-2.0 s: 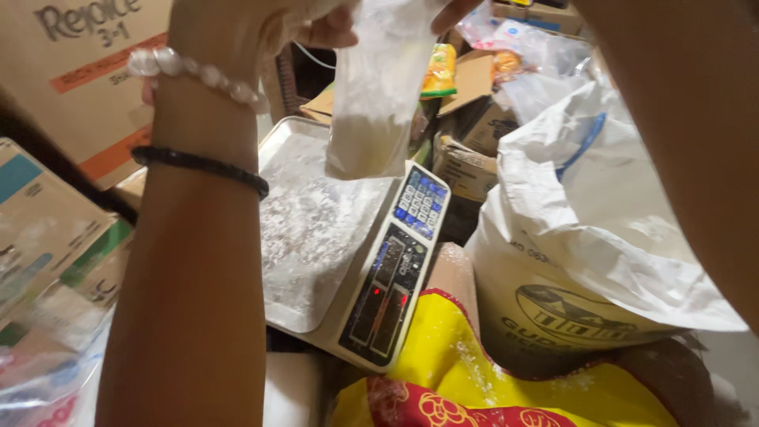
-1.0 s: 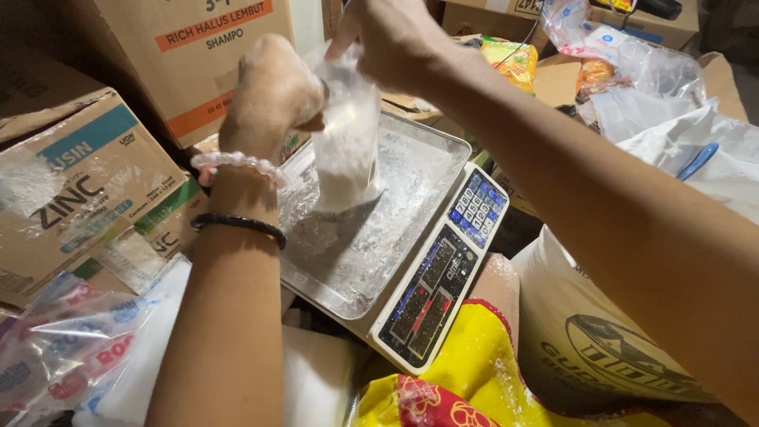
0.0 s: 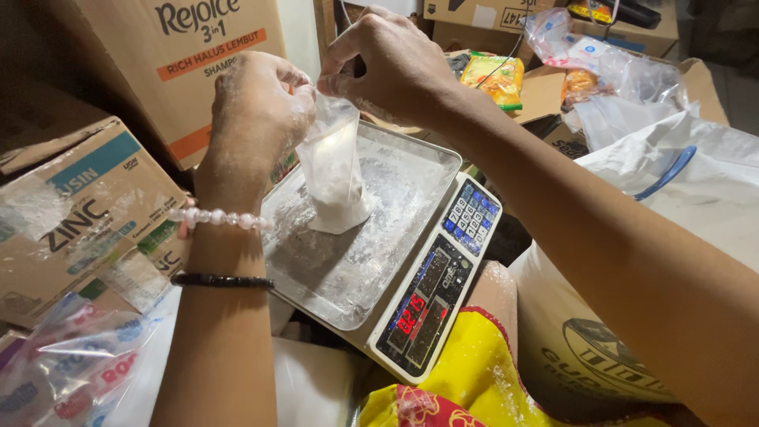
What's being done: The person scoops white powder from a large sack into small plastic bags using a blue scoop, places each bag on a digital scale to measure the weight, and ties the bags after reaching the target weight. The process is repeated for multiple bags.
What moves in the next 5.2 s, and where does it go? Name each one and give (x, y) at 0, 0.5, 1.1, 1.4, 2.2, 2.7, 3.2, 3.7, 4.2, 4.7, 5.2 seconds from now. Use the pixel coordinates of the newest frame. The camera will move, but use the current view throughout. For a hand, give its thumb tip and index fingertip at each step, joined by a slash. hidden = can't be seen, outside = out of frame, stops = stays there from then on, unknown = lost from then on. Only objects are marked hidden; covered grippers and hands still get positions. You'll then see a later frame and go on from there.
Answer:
small clear plastic bag of white powder: (332, 170) (359, 158) (359, 158) (359, 158) (359, 158) (359, 158) (359, 158) (359, 158) (359, 158) (359, 158) (339, 162)
blue plastic scoop: (663, 178) (663, 178) (663, 178) (704, 175) (668, 232) (656, 227) (720, 238) (736, 237) outside (563, 101) (406, 80)
left hand: (307, 95)/(306, 91) (400, 42)/(407, 35) (659, 151)/(670, 131) (683, 192)/(707, 176) (643, 216)/(665, 211) (637, 223)/(669, 192) (650, 216)/(666, 193) (653, 192)/(670, 179) (573, 98)/(583, 84) (435, 49)/(442, 45) (293, 94)/(286, 93)
right hand: (330, 92)/(331, 81) (418, 54)/(421, 40) (703, 138)/(716, 125) (681, 194)/(688, 169) (690, 234)/(719, 248) (666, 236)/(687, 261) (749, 251)/outside outside outside (603, 99)/(614, 137) (434, 68)/(461, 107)

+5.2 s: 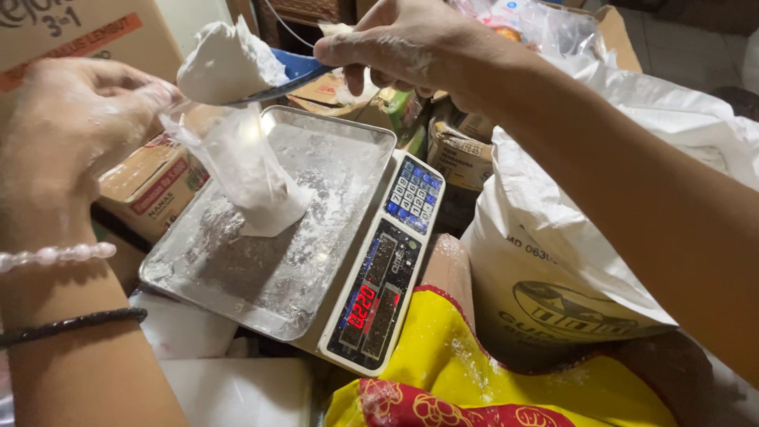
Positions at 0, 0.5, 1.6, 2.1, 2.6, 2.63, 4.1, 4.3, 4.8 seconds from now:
small clear plastic bag of white powder: (247, 170) (246, 171) (241, 176) (235, 171) (226, 167) (226, 167) (241, 187) (234, 182) (226, 171)
blue plastic scoop: (285, 71) (255, 85) (199, 103) (209, 71) (215, 55) (215, 56) (217, 143) (226, 145) (236, 93)
left hand: (169, 101)/(162, 101) (173, 120)/(145, 102) (165, 110)/(142, 90) (138, 88)/(128, 87) (128, 71)/(119, 76) (130, 72)/(120, 76) (155, 119)/(216, 138) (144, 103)/(207, 122) (78, 52)/(152, 89)
right hand: (319, 54)/(361, 94) (277, 58)/(324, 84) (214, 73)/(222, 52) (255, 39)/(273, 17) (268, 27)/(290, 6) (268, 27)/(291, 6) (256, 100)/(272, 116) (247, 121)/(265, 115) (286, 69)/(309, 86)

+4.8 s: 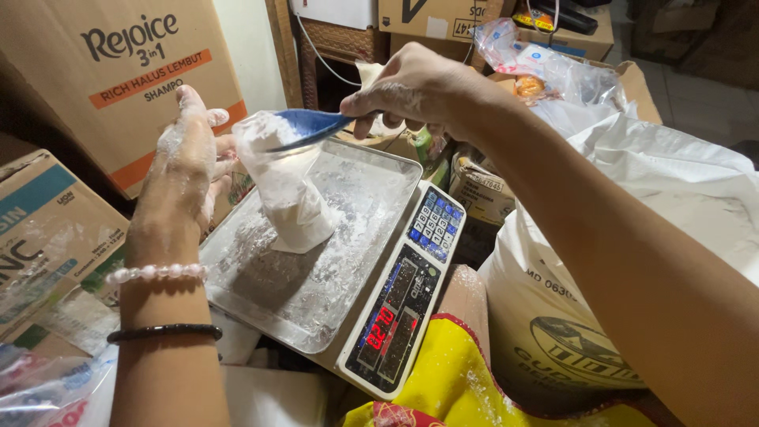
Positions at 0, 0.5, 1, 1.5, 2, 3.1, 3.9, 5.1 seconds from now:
small clear plastic bag of white powder: (287, 196) (287, 196) (287, 196) (289, 188) (288, 189) (294, 177) stops
blue plastic scoop: (302, 127) (316, 116) (317, 117) (313, 105) (294, 106) (339, 105) (495, 119) (635, 201)
left hand: (180, 87)/(224, 118) (189, 61)/(241, 100) (191, 60)/(238, 98) (247, 117)/(226, 101) (233, 135)/(217, 103) (274, 69)/(276, 102) (424, 57)/(437, 102) (622, 177)/(599, 205)
right hand: (347, 110)/(364, 125) (369, 98)/(381, 114) (367, 98)/(382, 115) (353, 84)/(375, 94) (338, 86)/(354, 69) (391, 83)/(414, 98) (553, 112)/(563, 134) (682, 201)/(681, 199)

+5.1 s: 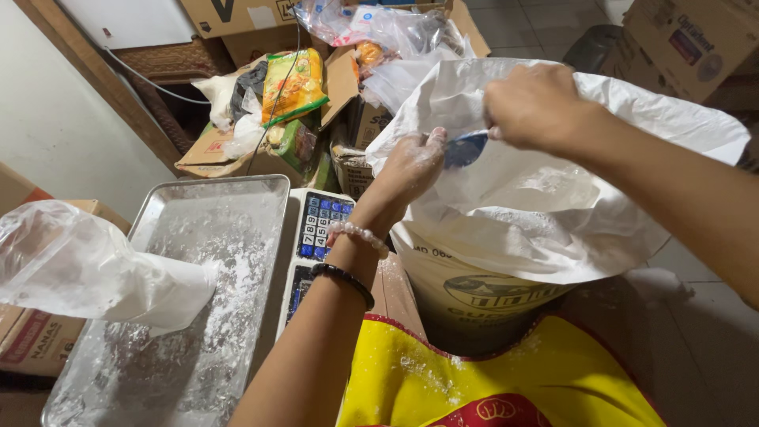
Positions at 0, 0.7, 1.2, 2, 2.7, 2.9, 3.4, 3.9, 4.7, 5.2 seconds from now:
small clear plastic bag of white powder: (104, 270) (104, 270) (104, 270) (104, 270) (104, 270) (81, 307) (82, 302) (81, 314) (68, 315) (106, 313)
blue plastic scoop: (465, 148) (461, 116) (448, 131) (427, 156) stops
left hand: (441, 131)/(437, 164) (428, 134)/(428, 150) (363, 133)/(361, 141) (74, 243)/(94, 240) outside outside outside outside outside outside
right hand: (501, 134)/(502, 130) (414, 159)/(413, 130) (374, 147)/(362, 133) (120, 242)/(99, 232) outside outside/(0, 226) (52, 242)/(26, 244) (43, 212)/(23, 228) outside (43, 372)/(51, 312)

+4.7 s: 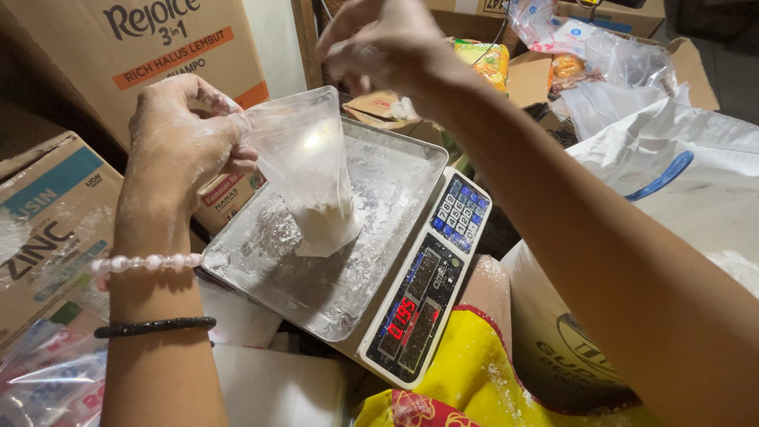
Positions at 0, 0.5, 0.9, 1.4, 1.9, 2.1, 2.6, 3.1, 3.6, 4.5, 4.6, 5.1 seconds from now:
small clear plastic bag of white powder: (311, 176) (322, 189) (326, 193) (333, 209) (327, 211) (332, 220) (335, 234) (311, 207) (334, 236) (328, 217) (331, 224) (336, 231)
left hand: (244, 119)/(233, 114) (291, 116)/(290, 119) (275, 238)/(233, 148) (329, 171)/(336, 176) (310, 160)/(324, 163) (318, 149)/(324, 170) (319, 147)/(313, 155) (306, 144)/(302, 167) (331, 143)/(320, 176) (338, 176)/(345, 195) (323, 165)/(332, 188) (344, 170)/(319, 130)
right hand: (337, 72)/(328, 51) (293, 206)/(297, 168) (280, 166)/(303, 158) (303, 179)/(326, 166) (319, 204)/(323, 136) (307, 165)/(304, 130) (299, 134)/(287, 161) (292, 174)/(285, 191) (308, 163)/(306, 199) (348, 169)/(348, 159) (348, 164)/(343, 154) (331, 142)/(342, 143)

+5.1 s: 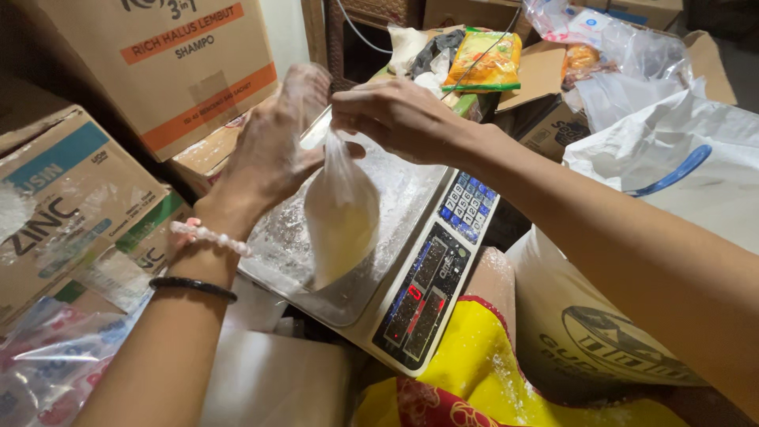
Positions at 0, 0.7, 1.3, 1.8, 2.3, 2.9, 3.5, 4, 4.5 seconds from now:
small clear plastic bag of white powder: (342, 216) (354, 197) (333, 144) (342, 146) (330, 209) (325, 224) (328, 223) (333, 223) (328, 217)
left hand: (353, 153)/(329, 111) (295, 157)/(297, 162) (323, 153)/(323, 164) (327, 147)/(322, 156) (306, 197)/(307, 181) (312, 181)/(317, 174) (316, 170)/(318, 168) (303, 164)/(312, 156) (313, 159)/(317, 167)
right hand: (342, 124)/(353, 125) (324, 126)/(318, 124) (333, 155)/(326, 169) (334, 160)/(317, 175) (316, 180)/(326, 111) (332, 176)/(321, 144) (330, 169)/(320, 158) (322, 163)/(324, 152) (328, 188)/(323, 174)

